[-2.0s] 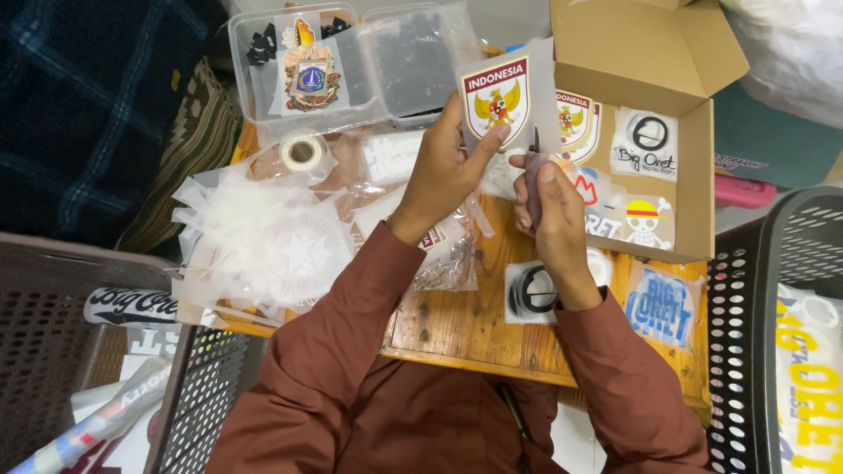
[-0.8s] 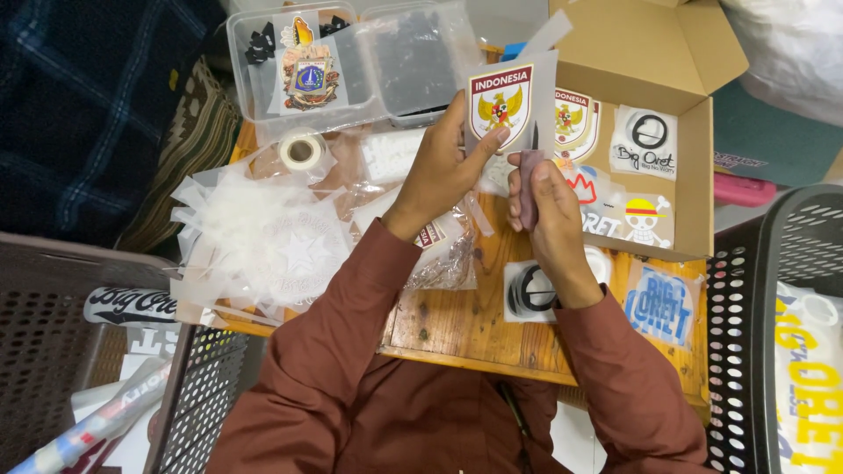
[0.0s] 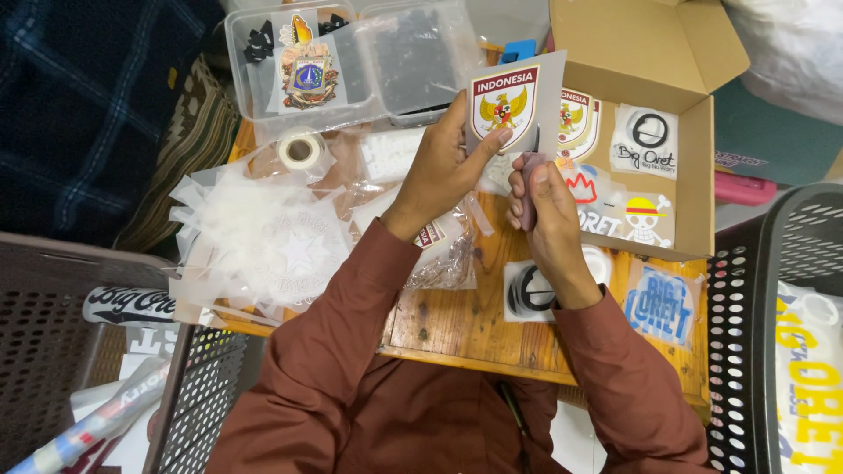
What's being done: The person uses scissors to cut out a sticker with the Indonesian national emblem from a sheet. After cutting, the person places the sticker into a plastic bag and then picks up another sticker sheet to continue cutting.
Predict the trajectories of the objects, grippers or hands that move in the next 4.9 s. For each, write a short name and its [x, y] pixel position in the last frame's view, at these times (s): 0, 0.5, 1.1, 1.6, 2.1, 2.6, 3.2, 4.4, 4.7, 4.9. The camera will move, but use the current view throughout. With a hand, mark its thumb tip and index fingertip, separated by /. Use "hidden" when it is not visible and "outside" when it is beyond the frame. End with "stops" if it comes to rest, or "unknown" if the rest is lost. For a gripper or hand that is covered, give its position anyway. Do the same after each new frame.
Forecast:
Indonesia emblem sticker: [503, 108] [503, 107] [500, 105] [494, 104] [498, 110] [497, 107] [510, 118] stops
left hand: [509, 128]/[503, 96] [510, 129]/[505, 95] [504, 127]/[499, 92] [498, 124]/[494, 97] [500, 130]/[493, 107] [501, 129]/[497, 98] [513, 142]/[513, 108] [516, 148]/[516, 108] stops
right hand: [543, 169]/[516, 165] [541, 167]/[515, 165] [539, 168]/[499, 156] [547, 162]/[506, 169] [542, 168]/[504, 167] [543, 166]/[506, 157] [540, 167]/[523, 179] [544, 169]/[530, 182] stops

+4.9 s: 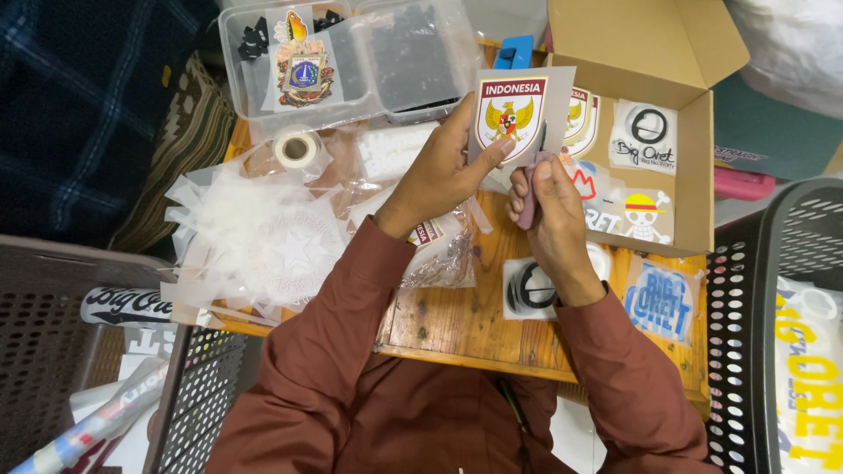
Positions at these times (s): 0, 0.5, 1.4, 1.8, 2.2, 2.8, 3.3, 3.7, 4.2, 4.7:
Indonesia emblem sticker: [510, 118] [517, 125] [519, 128] [521, 129] [523, 134] [526, 138] [531, 143] [533, 146] [535, 151] [537, 156]
pink-handled snip scissors: [532, 178] [538, 176] [540, 176] [543, 174] [546, 171] [550, 170] [555, 167] [560, 165] [564, 165] [568, 165]
left hand: [515, 145]/[515, 103] [518, 149]/[516, 93] [519, 152]/[521, 104] [523, 155]/[525, 104] [525, 156]/[531, 110] [526, 159]/[533, 113] [530, 167]/[536, 116] [531, 170]/[537, 118] [537, 176]/[544, 123] [538, 180]/[547, 136]
right hand: [541, 165]/[532, 181] [552, 164]/[532, 167] [555, 163]/[535, 166] [558, 163]/[537, 167] [562, 162]/[538, 166] [564, 161]/[540, 164] [572, 164]/[545, 166] [576, 161]/[548, 164] [579, 159]/[548, 163] [582, 161]/[557, 171]

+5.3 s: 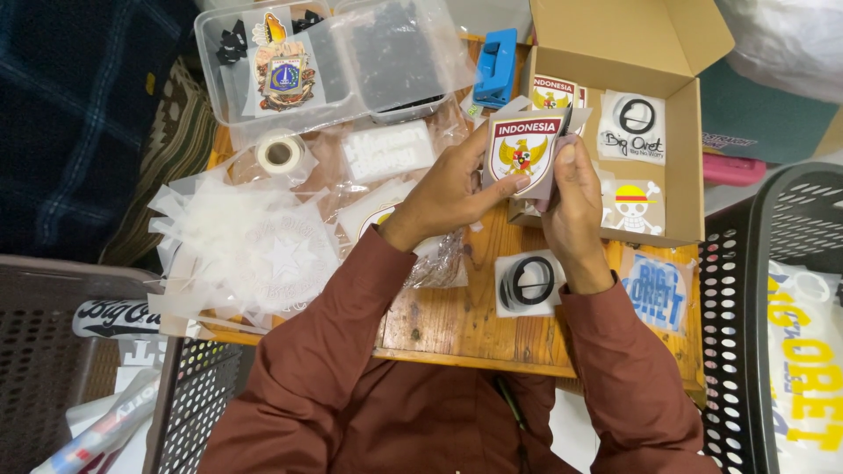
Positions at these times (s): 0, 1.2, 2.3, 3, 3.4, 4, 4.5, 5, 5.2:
Indonesia emblem sticker: [523, 154] [520, 175] [512, 130] [488, 95] [496, 106] [496, 106] [496, 106] [497, 108] [503, 113]
pink-handled snip scissors: [557, 155] [590, 137] [599, 151] [523, 173] [525, 175] [527, 174] [528, 173] stops
left hand: [527, 183]/[532, 136] [520, 200]/[529, 157] [518, 153]/[503, 137] [488, 115]/[473, 91] [493, 125]/[481, 100] [494, 127]/[484, 103] [494, 128]/[483, 104] [494, 129]/[484, 106] [501, 134]/[488, 100]
right hand: [572, 153]/[546, 161] [579, 139]/[563, 138] [554, 140]/[560, 138] [541, 160]/[502, 163] [543, 160]/[504, 164] [543, 160]/[508, 163] [543, 159]/[510, 166] [544, 159]/[512, 166] [551, 156]/[518, 163]

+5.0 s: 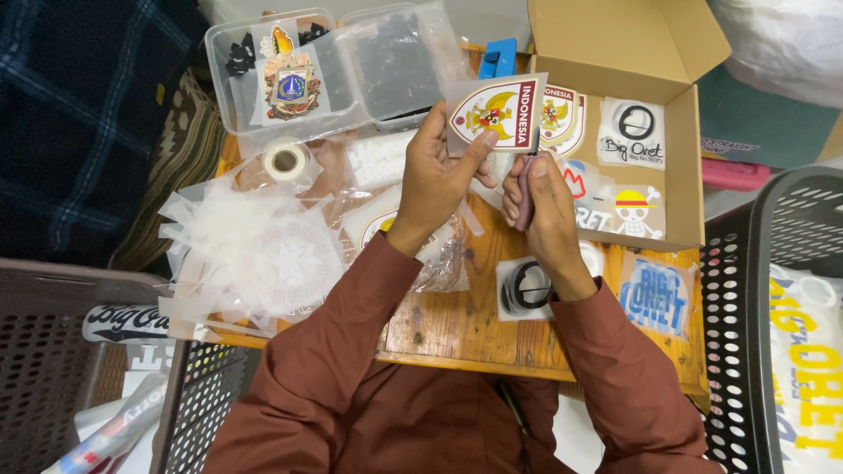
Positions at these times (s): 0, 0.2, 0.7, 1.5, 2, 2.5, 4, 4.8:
Indonesia emblem sticker: [495, 115] [501, 119] [500, 120] [505, 126] [504, 129] [501, 125] [508, 138] [513, 143]
pink-handled snip scissors: [528, 178] [533, 177] [534, 176] [538, 173] [539, 173] [536, 175] [545, 169] [551, 167]
left hand: [493, 135]/[482, 112] [499, 140]/[487, 106] [500, 142]/[488, 101] [506, 146]/[496, 108] [508, 150]/[502, 121] [499, 148]/[487, 105] [510, 156]/[504, 107] [513, 162]/[507, 109]
right hand: [542, 164]/[511, 171] [549, 161]/[517, 168] [548, 162]/[517, 171] [553, 158]/[522, 167] [556, 157]/[526, 167] [553, 156]/[517, 168] [561, 158]/[530, 167] [567, 154]/[536, 164]

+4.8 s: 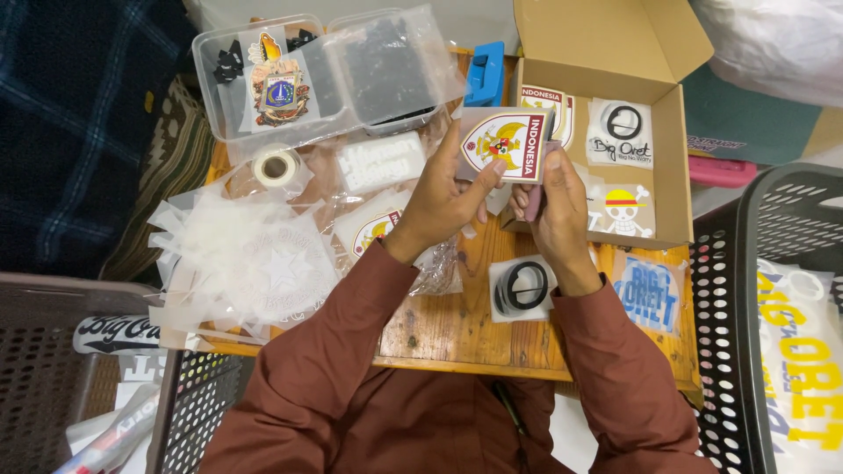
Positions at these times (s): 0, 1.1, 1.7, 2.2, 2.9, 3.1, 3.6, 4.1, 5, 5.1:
Indonesia emblem sticker: [503, 145] [509, 151] [507, 151] [583, 112] [643, 105] [633, 108] [586, 106] [560, 126] [590, 136] [591, 149]
pink-handled snip scissors: [541, 167] [547, 165] [575, 155] [641, 143] [684, 147] [674, 148] [636, 141] [615, 146] [659, 141] [658, 141]
translucent offcut strip: hidden hidden hidden [504, 198] [511, 157] [509, 133] [182, 223] [209, 239] hidden hidden
left hand: [503, 164]/[497, 111] [506, 168]/[501, 118] [502, 172]/[495, 121] [474, 134]/[479, 105] [482, 147]/[492, 140] [451, 128]/[463, 121] [159, 218]/[157, 210] [255, 261]/[243, 242] [322, 329]/[297, 283] [327, 330]/[306, 283]
right hand: [556, 154]/[526, 165] [560, 154]/[528, 154] [593, 141]/[555, 134] [602, 133]/[612, 143] [655, 124]/[654, 136] [644, 126]/[648, 136] [614, 120]/[620, 129] [590, 133]/[600, 142] [616, 136]/[631, 135] [613, 134]/[618, 136]

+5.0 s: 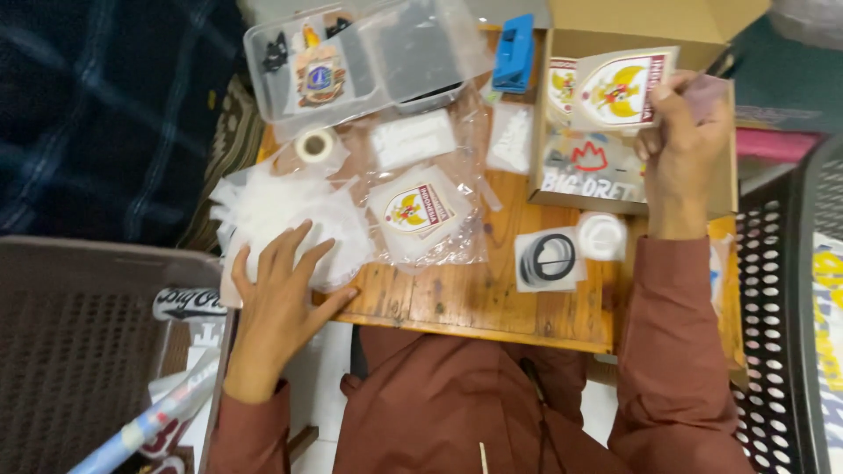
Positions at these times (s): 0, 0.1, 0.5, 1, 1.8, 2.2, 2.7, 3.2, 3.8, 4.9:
Indonesia emblem sticker: [622, 90] [622, 103] [619, 106] [659, 65] [584, 98] [571, 99] stops
pink-handled snip scissors: [705, 95] [703, 94] [694, 97] [735, 36] [613, 60] [676, 27] [418, 200] [354, 198] [448, 133] [442, 233]
translucent sheet with white round design: [320, 240] [320, 240] [320, 240] [320, 240] [320, 240] [320, 240] [320, 240] [318, 243] [389, 182] [381, 269]
left hand: [352, 291]/[330, 247] [357, 291]/[337, 246] [348, 285]/[327, 248] [349, 278]/[343, 254] [368, 267]/[361, 263] [344, 275]/[337, 262] [318, 300]/[294, 260] [311, 291]/[293, 264] [304, 290]/[290, 265] [356, 280]/[349, 260]
right hand: [655, 92]/[673, 91] [652, 90]/[658, 92] [647, 90]/[648, 93] [689, 55]/[686, 45] [598, 73]/[613, 76] [658, 27]/[667, 54] [403, 224]/[421, 210] [336, 231]/[356, 215] [418, 171]/[434, 160] [409, 261]/[423, 241]

